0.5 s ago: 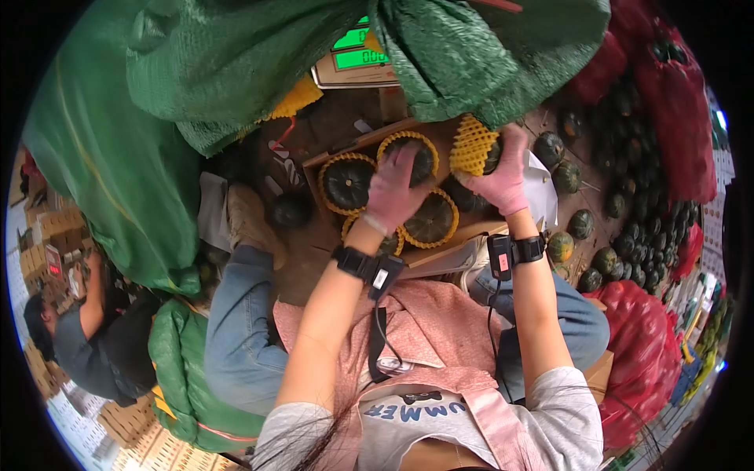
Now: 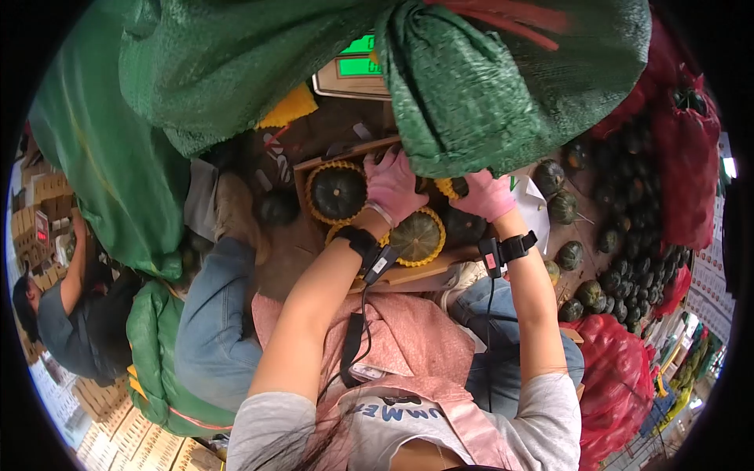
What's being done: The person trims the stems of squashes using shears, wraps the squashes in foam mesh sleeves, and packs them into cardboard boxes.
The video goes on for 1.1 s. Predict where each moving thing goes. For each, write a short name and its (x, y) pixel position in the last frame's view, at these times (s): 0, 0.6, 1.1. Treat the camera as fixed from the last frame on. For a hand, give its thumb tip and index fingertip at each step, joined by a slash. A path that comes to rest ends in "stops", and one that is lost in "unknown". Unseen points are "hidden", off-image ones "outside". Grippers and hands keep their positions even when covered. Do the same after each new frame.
green squash in yellow foam sleeve: (455, 185) (451, 168) (451, 168)
bare dark green squash: (465, 224) (462, 229) (430, 236)
left hand: (427, 198)/(417, 151) (353, 187)/(350, 160) (283, 227)/(272, 214)
right hand: (451, 198)/(453, 156) (463, 244)/(460, 197) (429, 254)/(413, 209)

